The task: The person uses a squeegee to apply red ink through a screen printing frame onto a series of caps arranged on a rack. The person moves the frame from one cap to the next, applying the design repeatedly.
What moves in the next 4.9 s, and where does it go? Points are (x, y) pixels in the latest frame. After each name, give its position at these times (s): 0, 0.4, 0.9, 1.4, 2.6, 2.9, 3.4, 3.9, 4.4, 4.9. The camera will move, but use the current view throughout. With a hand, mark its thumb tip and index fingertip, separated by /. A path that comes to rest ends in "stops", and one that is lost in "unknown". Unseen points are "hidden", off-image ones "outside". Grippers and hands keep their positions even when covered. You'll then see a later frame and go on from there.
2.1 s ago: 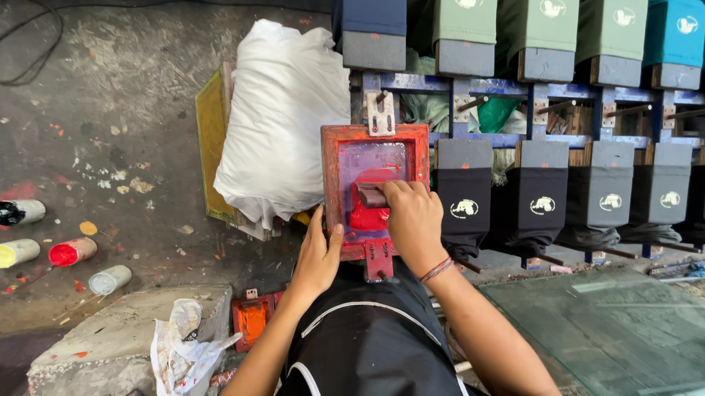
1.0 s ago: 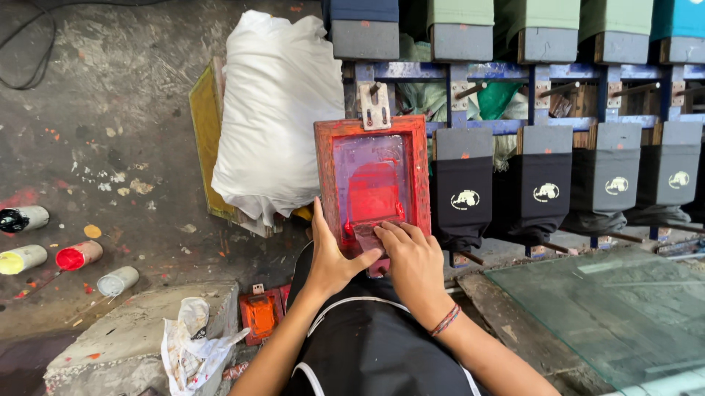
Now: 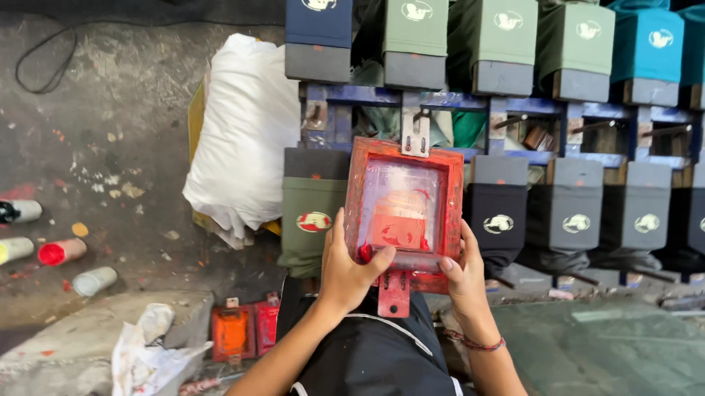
red wooden screen printing frame: (403, 211) (415, 200) (420, 205) (418, 201) (416, 210) (489, 217) (514, 199) (514, 205) stops
small wooden squeegee: (401, 260) (417, 238) (426, 252) (416, 243) (424, 255) (493, 266) (519, 239) (521, 249) (509, 216) (516, 235)
left hand: (391, 255)/(338, 210) (412, 235)/(356, 202) (417, 257)/(359, 212) (411, 250)/(359, 210) (419, 267)/(359, 212) (487, 267)/(418, 215) (530, 243)/(460, 203) (524, 260)/(456, 215) (519, 257)/(455, 214) (524, 266)/(455, 213)
right hand: (443, 264)/(458, 220) (448, 227)/(461, 194) (458, 254)/(467, 201) (429, 251)/(418, 231) (445, 263)/(468, 203) (535, 270)/(530, 217) (548, 231)/(550, 192) (554, 249)/(555, 201) (523, 227)/(510, 224) (530, 238)/(514, 226)

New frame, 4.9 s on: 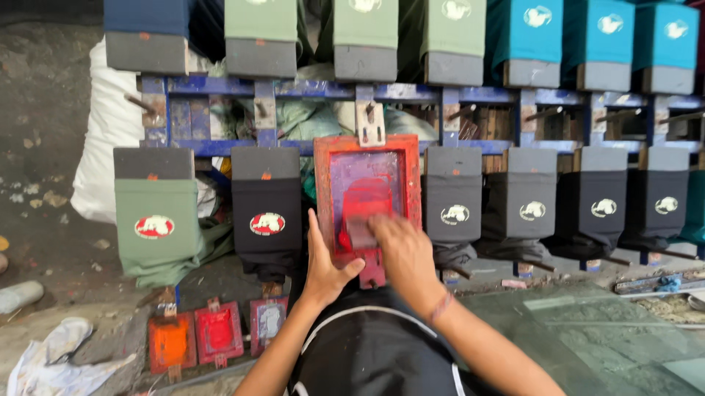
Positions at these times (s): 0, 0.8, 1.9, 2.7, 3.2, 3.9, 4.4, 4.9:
red wooden screen printing frame: (368, 201) (403, 205) (466, 199) (466, 196) (462, 197) (556, 200) (547, 197) (557, 194)
small wooden squeegee: (371, 230) (410, 259) (475, 239) (464, 208) (472, 240) (560, 230) (552, 234) (547, 201)
left hand: (365, 264)/(311, 209) (397, 264)/(334, 212) (470, 244)/(406, 205) (465, 248)/(409, 205) (471, 255)/(407, 205) (605, 225)/(519, 193) (558, 240)/(493, 206) (563, 241)/(496, 203)
right hand: (385, 232)/(370, 220) (448, 264)/(458, 206) (499, 242)/(512, 189) (482, 216)/(468, 207) (491, 256)/(514, 199) (577, 218)/(577, 191) (581, 231)/(581, 192) (564, 214)/(552, 214)

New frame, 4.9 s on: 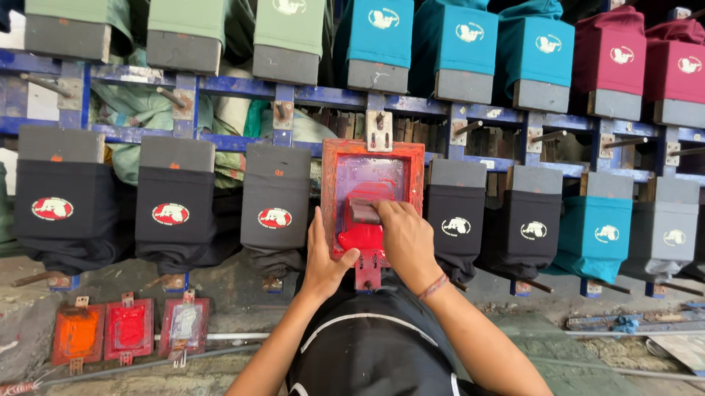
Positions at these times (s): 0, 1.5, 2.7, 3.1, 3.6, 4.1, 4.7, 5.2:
red wooden screen printing frame: (372, 202) (456, 218) (466, 211) (468, 209) (469, 209) (463, 210) (562, 226) (563, 213)
small wooden squeegee: (372, 211) (461, 255) (476, 251) (465, 222) (468, 248) (468, 255) (568, 256) (565, 248)
left hand: (361, 254)/(317, 209) (454, 251)/(395, 212) (465, 253)/(408, 213) (466, 259)/(411, 215) (468, 266)/(411, 211) (462, 269)/(409, 214) (593, 252)/(510, 215) (583, 248)/(507, 215)
right hand: (389, 226)/(377, 225) (495, 252)/(498, 220) (497, 253)/(518, 206) (480, 233)/(469, 225) (482, 254)/(467, 241) (486, 260)/(511, 214) (598, 245)/(588, 221) (592, 239)/(590, 204)

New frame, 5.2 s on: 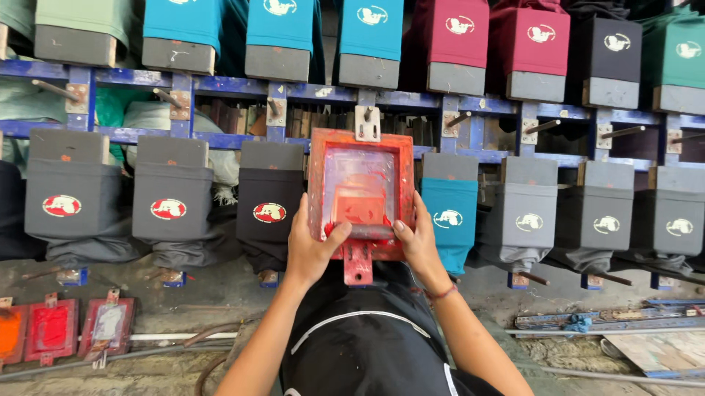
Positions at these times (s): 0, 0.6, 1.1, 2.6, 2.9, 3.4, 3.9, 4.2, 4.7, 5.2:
red wooden screen printing frame: (361, 194) (361, 194) (358, 194) (419, 207) (457, 199) stops
small wooden squeegee: (363, 231) (367, 241) (359, 236) (418, 255) (458, 233) (467, 242) (462, 210) (470, 199) (489, 219) (450, 217)
left hand: (352, 229)/(308, 196) (353, 248)/(307, 200) (352, 241)/(306, 200) (407, 253)/(353, 204) (467, 231)/(406, 195) (462, 247)/(404, 203) (455, 255)/(403, 211) (448, 246)/(404, 207) (441, 241)/(402, 207) (426, 233)/(401, 207)
right hand: (389, 221)/(414, 185) (398, 242)/(419, 193) (366, 257)/(364, 217) (456, 263)/(469, 215) (491, 227)/(499, 196) (494, 246)/(513, 196) (480, 219)/(474, 220) (477, 218)/(485, 215) (481, 235)/(500, 227) (464, 228)/(466, 222)

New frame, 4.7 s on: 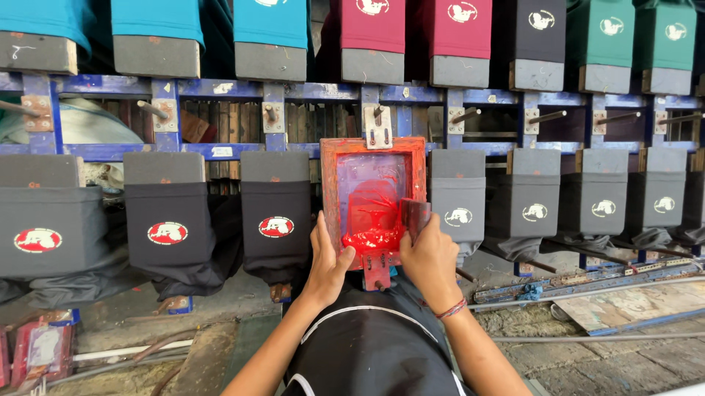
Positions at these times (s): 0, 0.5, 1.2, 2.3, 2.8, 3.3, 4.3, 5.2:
red wooden screen printing frame: (373, 202) (376, 202) (378, 201) (375, 201) (377, 203) (456, 213) (476, 198) (467, 202)
small wooden squeegee: (415, 218) (372, 220) (381, 234) (379, 213) (388, 249) (457, 256) (479, 240) (470, 243)
left hand: (356, 250)/(321, 213) (340, 242)/(320, 213) (333, 242)/(322, 217) (355, 248)/(321, 217) (375, 264)/(322, 212) (454, 257)/(388, 210) (478, 246)/(415, 210) (473, 262)/(410, 213)
right hand: (407, 235)/(427, 225) (386, 231)/(387, 225) (383, 232)/(377, 239) (394, 226)/(377, 213) (397, 276)/(436, 198) (490, 255)/(498, 206) (470, 272)/(486, 215) (486, 250)/(471, 239)

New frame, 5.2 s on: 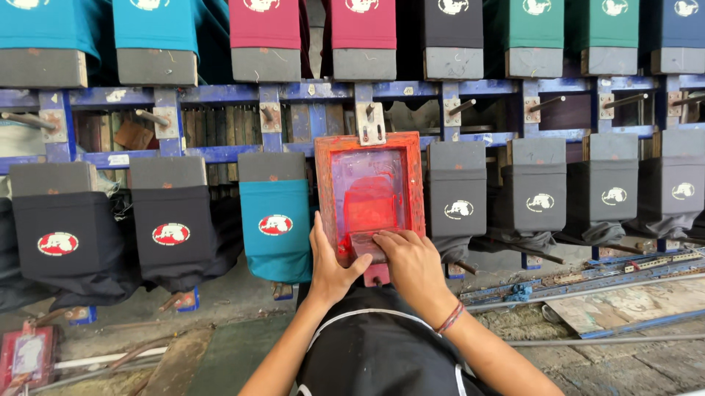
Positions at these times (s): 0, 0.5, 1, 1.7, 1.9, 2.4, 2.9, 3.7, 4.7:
red wooden screen printing frame: (369, 199) (389, 204) (467, 185) (471, 190) (471, 189) (472, 189) (466, 193) (559, 177) (562, 184)
small wooden squeegee: (374, 243) (402, 255) (475, 221) (478, 229) (470, 216) (469, 203) (478, 237) (565, 213) (563, 221)
left hand: (371, 263)/(314, 213) (388, 259)/(325, 215) (483, 221)/(415, 194) (476, 235)/(410, 201) (476, 237)/(411, 201) (477, 243)/(413, 201) (474, 248)/(409, 203) (583, 213)/(504, 189) (573, 224)/(499, 194)
right hand: (391, 250)/(376, 238) (440, 257)/(444, 196) (507, 211)/(506, 180) (489, 257)/(509, 187) (486, 224)/(477, 224) (487, 210)/(471, 201) (493, 248)/(521, 188) (592, 206)/(590, 172) (561, 243)/(567, 200)

